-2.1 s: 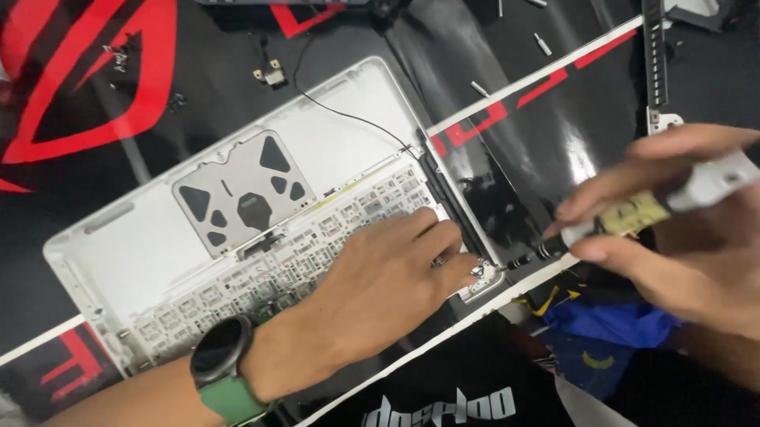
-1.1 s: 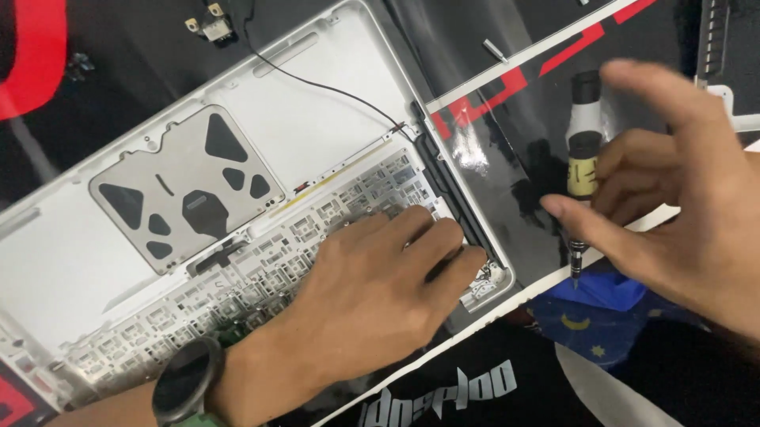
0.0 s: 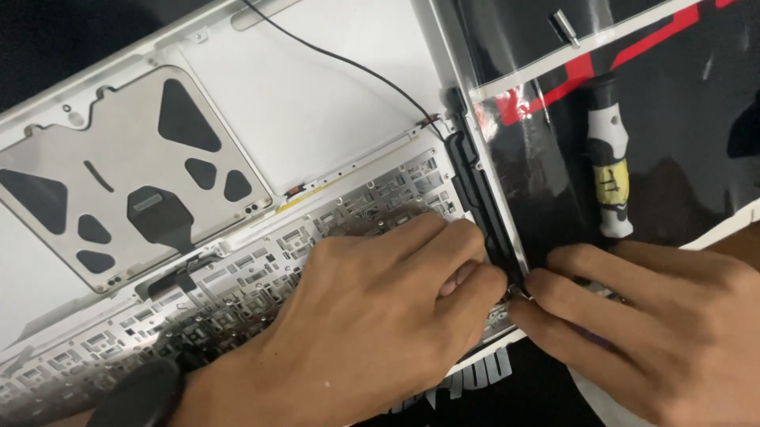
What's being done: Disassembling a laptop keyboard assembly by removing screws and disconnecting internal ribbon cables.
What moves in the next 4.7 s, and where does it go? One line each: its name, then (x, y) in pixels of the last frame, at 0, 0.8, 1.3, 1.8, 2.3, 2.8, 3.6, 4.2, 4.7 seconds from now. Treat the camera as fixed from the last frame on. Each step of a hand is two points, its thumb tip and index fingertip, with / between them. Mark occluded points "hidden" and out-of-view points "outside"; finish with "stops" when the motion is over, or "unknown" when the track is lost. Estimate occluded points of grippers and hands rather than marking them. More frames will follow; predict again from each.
left hand: (455, 252)/(452, 302) (465, 261)/(450, 298) (473, 272)/(456, 296) (477, 280)/(465, 277) (478, 287)/(457, 289) (471, 287)/(469, 309) (479, 289)/(465, 318) (456, 263)/(453, 309) (468, 270)/(462, 295)
right hand: (535, 350)/(521, 300) (535, 304)/(525, 292) (546, 302)/(525, 296) (553, 310)/(525, 289) (534, 288)/(531, 288) (577, 294)/(575, 269) (569, 231)/(631, 162) (543, 320)/(520, 299) (529, 284)/(529, 288)

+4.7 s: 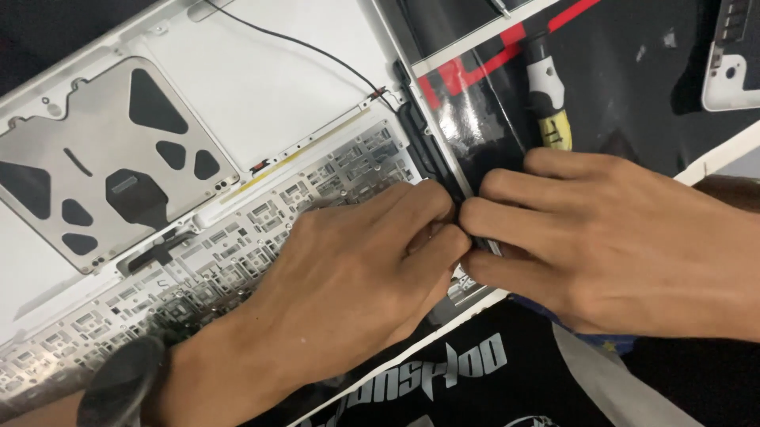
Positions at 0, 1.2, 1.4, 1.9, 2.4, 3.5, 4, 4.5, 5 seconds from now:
left hand: (431, 236)/(424, 257) (444, 251)/(432, 241) (452, 252)/(439, 235) (448, 256)/(433, 245) (445, 258)/(428, 250) (483, 322)/(461, 257) (444, 252)/(457, 258) (442, 264)/(450, 260) (466, 311)/(465, 270)
right hand: (494, 248)/(495, 252) (484, 267)/(480, 262) (500, 275)/(471, 266) (492, 266)/(478, 247) (505, 266)/(490, 251) (481, 288)/(488, 272) (509, 296)/(499, 260) (498, 285)/(502, 270) (480, 303)/(477, 283)

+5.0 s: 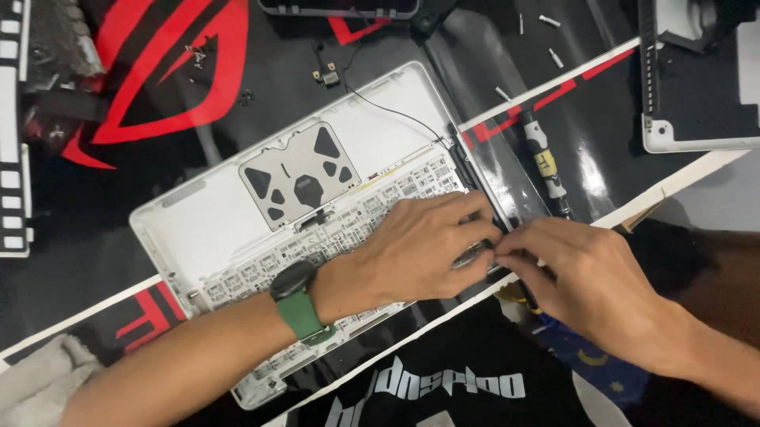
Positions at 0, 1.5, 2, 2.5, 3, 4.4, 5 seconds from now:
silver laptop top case with keyboard: (321, 231) (318, 223) (320, 221) (319, 223) (324, 220) (336, 216) (336, 219)
left hand: (492, 255)/(492, 240) (491, 255)/(507, 241) (498, 275)/(536, 240) (497, 268)/(510, 250) (513, 265)/(516, 241) (545, 246)/(544, 244) (550, 230)/(532, 236)
right hand: (503, 264)/(500, 250) (522, 242)/(526, 241) (528, 275)/(534, 231) (522, 277)/(534, 250) (527, 271)/(536, 240) (527, 271)/(548, 251) (526, 272)/(546, 256)

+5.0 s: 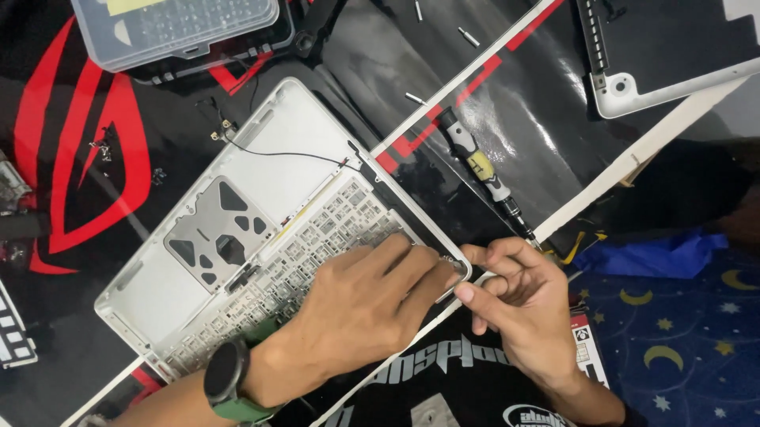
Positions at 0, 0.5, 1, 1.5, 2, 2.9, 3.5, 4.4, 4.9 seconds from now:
left hand: (447, 267)/(435, 272) (447, 277)/(436, 280) (431, 297)/(428, 296) (449, 299)/(445, 292) (436, 267)/(448, 268) (428, 271)/(427, 269) (415, 279)/(403, 290) (446, 257)/(458, 257) (452, 270)/(465, 263)

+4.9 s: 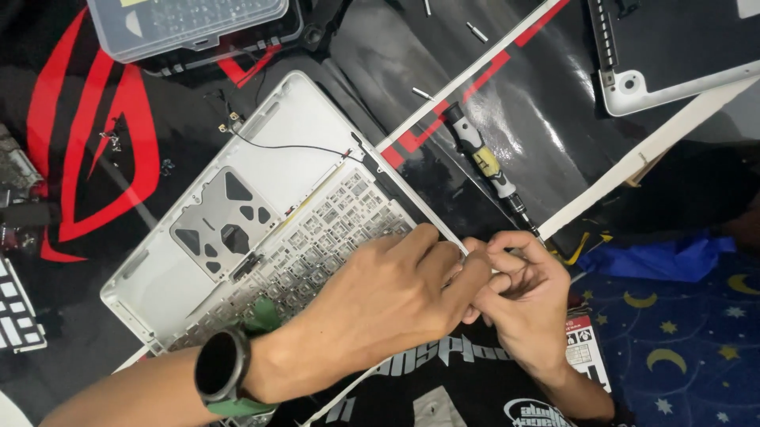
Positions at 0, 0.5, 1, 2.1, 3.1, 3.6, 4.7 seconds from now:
silver laptop top case with keyboard: (273, 259) (278, 260) (267, 268) (260, 265) (276, 277) stops
small silver power button: hidden hidden hidden hidden (257, 238) (232, 241) (225, 111)
left hand: (456, 260)/(469, 252) (438, 274)/(461, 247) (413, 279)/(465, 263) (445, 286)/(442, 274) (241, 242)/(262, 229) (240, 240)/(263, 221) (222, 128)/(216, 110)
right hand: (465, 286)/(485, 255) (462, 275)/(482, 251) (462, 279)/(478, 259) (454, 276)/(481, 260) (478, 265)/(479, 254) (198, 266)/(176, 265) (228, 95)/(212, 83)

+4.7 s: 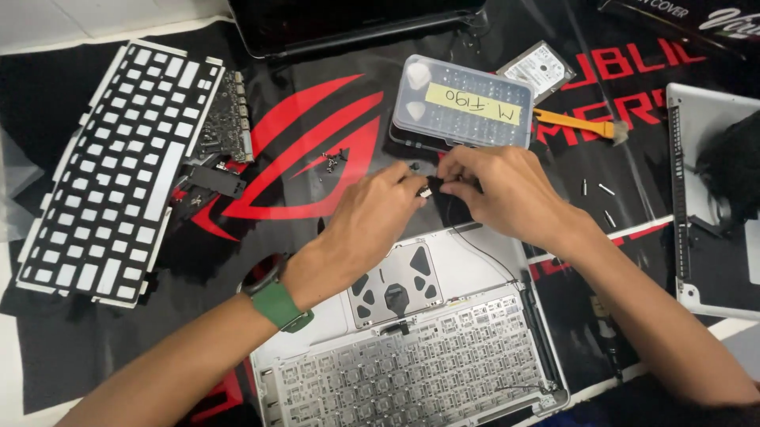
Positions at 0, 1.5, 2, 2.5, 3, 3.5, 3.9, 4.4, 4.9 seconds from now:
flat black module with thin cable: hidden (575, 223) (551, 239) (551, 239) (551, 239) (551, 239) (551, 239) (551, 239) hidden
left hand: (421, 202)/(421, 188) (541, 306)/(542, 276) (530, 222)/(526, 186) (542, 234)/(525, 223) (542, 280)/(523, 260) outside/(509, 385) outside/(500, 394) (387, 418)/(368, 411) outside
right hand: (449, 186)/(446, 174) (636, 212)/(634, 214) (633, 286)/(635, 261) (571, 243)/(576, 239) (644, 205)/(638, 212) (601, 359)/(590, 344) (576, 408)/(575, 399) (589, 410)/(582, 404) (576, 381)/(576, 368)

